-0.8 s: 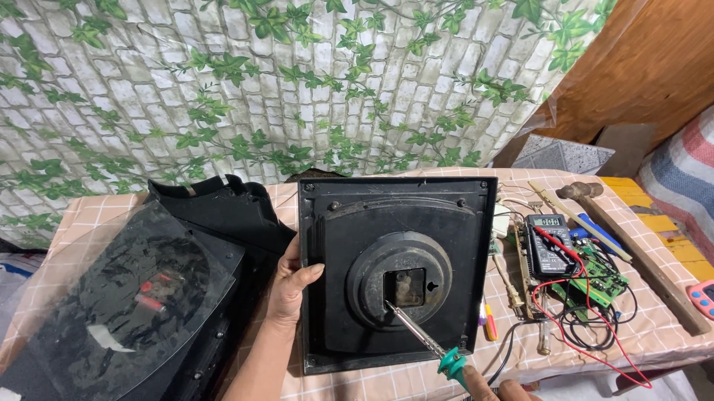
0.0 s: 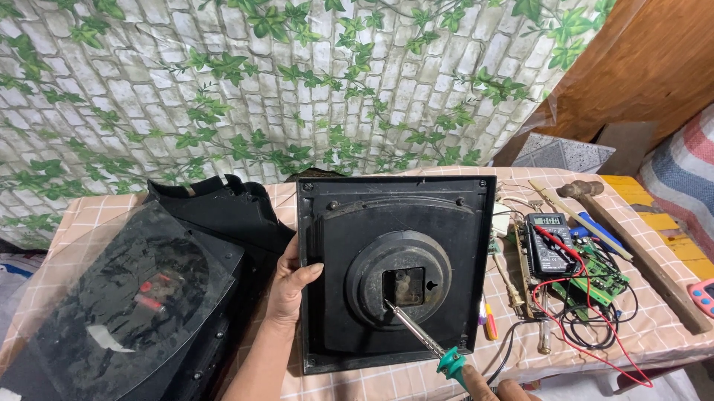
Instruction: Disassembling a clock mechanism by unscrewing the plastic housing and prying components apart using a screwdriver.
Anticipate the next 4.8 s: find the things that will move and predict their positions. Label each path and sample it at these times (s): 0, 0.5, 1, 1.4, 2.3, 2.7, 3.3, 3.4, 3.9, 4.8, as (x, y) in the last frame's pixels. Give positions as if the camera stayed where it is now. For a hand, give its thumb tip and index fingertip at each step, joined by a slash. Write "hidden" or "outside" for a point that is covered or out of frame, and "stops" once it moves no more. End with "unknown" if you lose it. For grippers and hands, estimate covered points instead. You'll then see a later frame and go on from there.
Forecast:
green-handled soldering iron: hidden (444, 354) (454, 339) (448, 334) stops

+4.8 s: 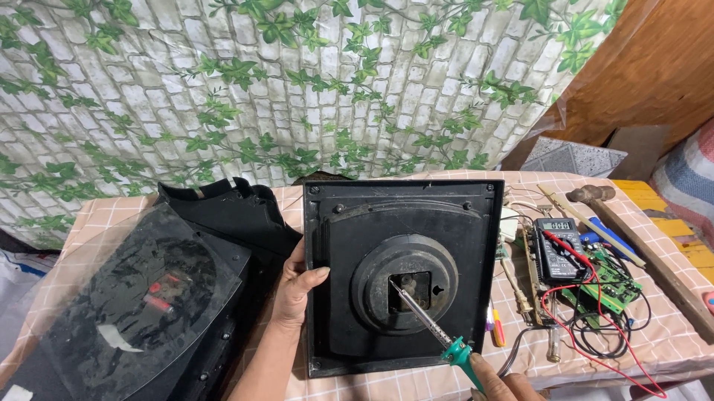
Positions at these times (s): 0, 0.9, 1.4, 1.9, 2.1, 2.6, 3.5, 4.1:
green-handled soldering iron: (450, 344) (449, 345) (448, 344) (447, 344) (447, 344) (450, 341) (526, 275) (519, 269)
right hand: (478, 391)/(476, 355) (477, 396)/(476, 361) (477, 399)/(474, 356) (477, 397)/(473, 356) outside/(472, 358) (478, 389)/(475, 350) (532, 303)/(542, 286) (517, 302)/(528, 285)

